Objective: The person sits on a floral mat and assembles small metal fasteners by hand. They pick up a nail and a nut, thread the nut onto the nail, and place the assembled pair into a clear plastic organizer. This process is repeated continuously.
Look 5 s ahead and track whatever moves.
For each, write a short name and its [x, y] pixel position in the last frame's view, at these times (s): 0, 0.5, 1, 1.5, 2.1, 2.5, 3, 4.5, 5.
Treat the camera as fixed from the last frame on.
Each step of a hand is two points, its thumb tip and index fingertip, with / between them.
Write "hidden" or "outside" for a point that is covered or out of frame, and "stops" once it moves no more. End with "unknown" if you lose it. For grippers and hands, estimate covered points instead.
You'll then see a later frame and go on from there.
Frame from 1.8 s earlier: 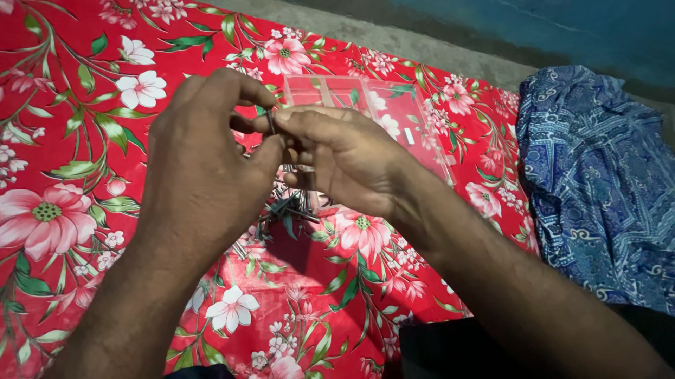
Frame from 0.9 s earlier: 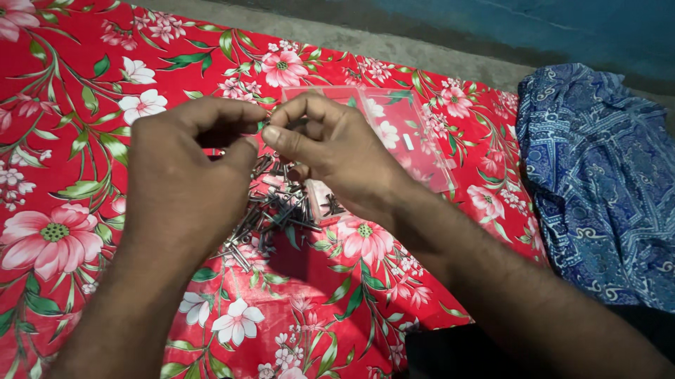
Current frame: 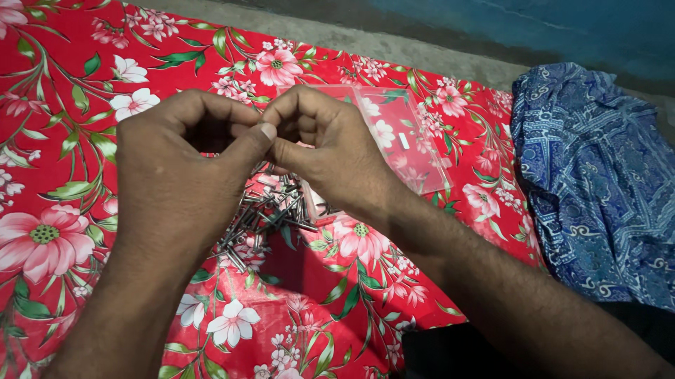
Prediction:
silver cross-head screw: [264, 120] [268, 119] [271, 118] [274, 119] [277, 119] [279, 119] [277, 113] [278, 119] [270, 124]
left hand: [266, 125]/[252, 120] [260, 120]/[257, 106] [270, 132]/[259, 105] [259, 123]/[256, 107] [248, 117]/[250, 123] [273, 149]/[276, 97] [276, 141]/[266, 99] [275, 143]/[268, 96] [283, 144]/[271, 98]
right hand: [262, 138]/[266, 130] [266, 135]/[259, 127] [269, 136]/[282, 126] [268, 135]/[274, 127] [278, 124]/[278, 112] [289, 116]/[287, 114] [299, 106]/[277, 114] [290, 116]/[283, 118] [279, 131]/[281, 113]

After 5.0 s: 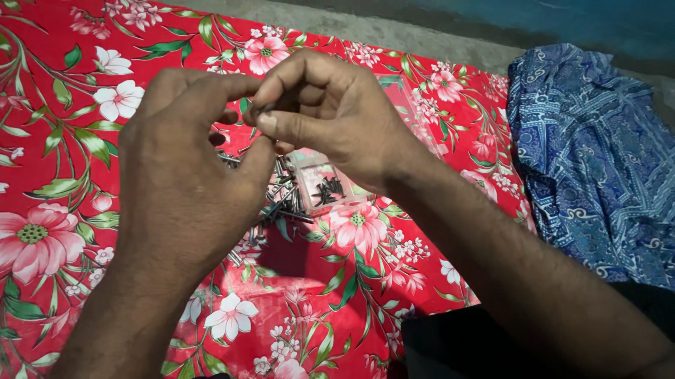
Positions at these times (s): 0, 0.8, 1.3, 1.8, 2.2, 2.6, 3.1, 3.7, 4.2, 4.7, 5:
silver cross-head screw: [256, 114] [262, 111] [263, 105] [261, 101] [267, 103] [273, 99] [272, 105] [269, 112] [268, 100] [275, 106] [275, 113]
left hand: [272, 135]/[256, 85] [251, 110]/[244, 107] [252, 114]/[251, 111] [259, 115]/[254, 109] [266, 123]/[254, 113] [245, 110]/[248, 103] [252, 107]/[251, 100] [243, 107]/[249, 104] [262, 126]/[257, 80] [276, 124]/[265, 85] [272, 128]/[256, 100]
right hand: [266, 120]/[268, 101] [272, 122]/[267, 108] [267, 118]/[259, 101] [267, 113]/[256, 104] [267, 120]/[273, 104] [271, 112]/[280, 101] [265, 125]/[274, 112] [265, 128]/[272, 113] [269, 120]/[269, 109] [286, 95]/[265, 109] [284, 97]/[270, 79]

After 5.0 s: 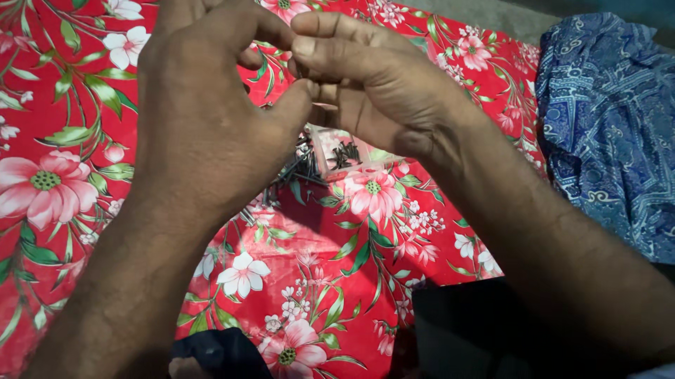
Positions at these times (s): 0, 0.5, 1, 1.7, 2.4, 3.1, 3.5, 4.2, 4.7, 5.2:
silver cross-head screw: [296, 65] hidden hidden hidden [345, 111] hidden hidden hidden hidden hidden
left hand: [294, 81]/[278, 46] [276, 57]/[269, 39] [268, 64]/[283, 31] [273, 55]/[257, 52] [266, 62]/[263, 49] [241, 49]/[234, 40] [240, 56]/[234, 50] [230, 58]/[224, 49] [233, 64]/[222, 57] [229, 60]/[218, 53]
right hand: [307, 47]/[291, 29] [310, 50]/[290, 56] [303, 60]/[301, 57] [308, 59]/[295, 41] [339, 134]/[323, 124] [344, 132]/[332, 118] [315, 138]/[301, 124] [314, 183]/[300, 170] [310, 176]/[285, 162] [295, 195]/[263, 178]

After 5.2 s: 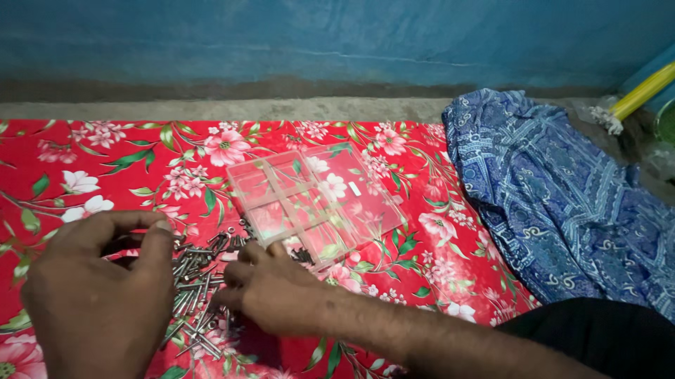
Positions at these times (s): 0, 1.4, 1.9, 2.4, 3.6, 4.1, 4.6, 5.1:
silver cross-head screw: hidden hidden hidden hidden [214, 243] [206, 244] [199, 244] [197, 245]
left hand: [158, 227]/[149, 222] [149, 221]/[143, 221] [152, 226]/[140, 223] [155, 224]/[143, 223] [223, 253]/[207, 217] [215, 269]/[204, 231] [209, 260]/[186, 228] [210, 259]/[192, 226]
right hand: [248, 311]/[215, 303] [211, 292]/[194, 278] [207, 280]/[180, 271] [210, 286]/[204, 282] [223, 227]/[225, 236] [212, 246]/[222, 253] [214, 231]/[207, 242] [210, 234]/[209, 243]

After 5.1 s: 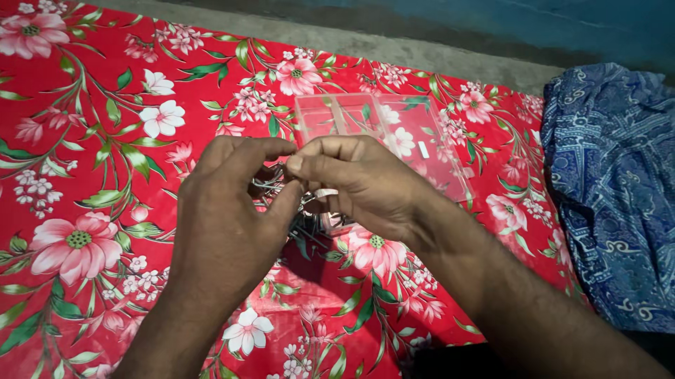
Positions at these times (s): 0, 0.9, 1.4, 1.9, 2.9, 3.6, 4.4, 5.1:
silver cross-head screw: [286, 168] [300, 147] [308, 135] [309, 157] [309, 156] [310, 151] [304, 155] [299, 159]
left hand: [296, 185]/[287, 148] [296, 183]/[295, 140] [284, 172]/[284, 134] [312, 168]/[297, 155] [292, 158]/[295, 155] [295, 165]/[294, 154] [295, 155]/[290, 146] [282, 159]/[280, 142]
right hand: [298, 161]/[294, 170] [304, 159]/[300, 162] [316, 145]/[314, 140] [310, 165]/[308, 148] [311, 166]/[303, 149] [309, 166]/[311, 151] [302, 167]/[304, 155] [305, 170]/[305, 158]

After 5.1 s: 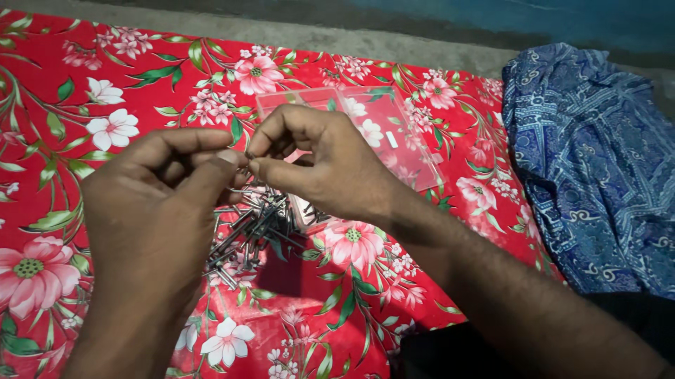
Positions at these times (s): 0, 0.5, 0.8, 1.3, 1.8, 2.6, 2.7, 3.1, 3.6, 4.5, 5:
left hand: [228, 159]/[225, 141] [260, 182]/[251, 131] [259, 178]/[260, 134] [242, 164]/[232, 127] [225, 165]/[237, 112] [178, 148]/[181, 122] [179, 144]/[183, 124] [176, 149]/[187, 131] [199, 185]/[201, 161] [202, 227]/[188, 176] [226, 263]/[231, 204]
right hand: [256, 168]/[255, 155] [264, 152]/[261, 160] [263, 156]/[260, 160] [263, 152]/[258, 159] [258, 169]/[253, 157] [334, 195]/[338, 195] [335, 197]/[337, 196] [341, 203]/[339, 201] [341, 178]/[327, 175] [314, 212]/[303, 208] [295, 258]/[284, 241]

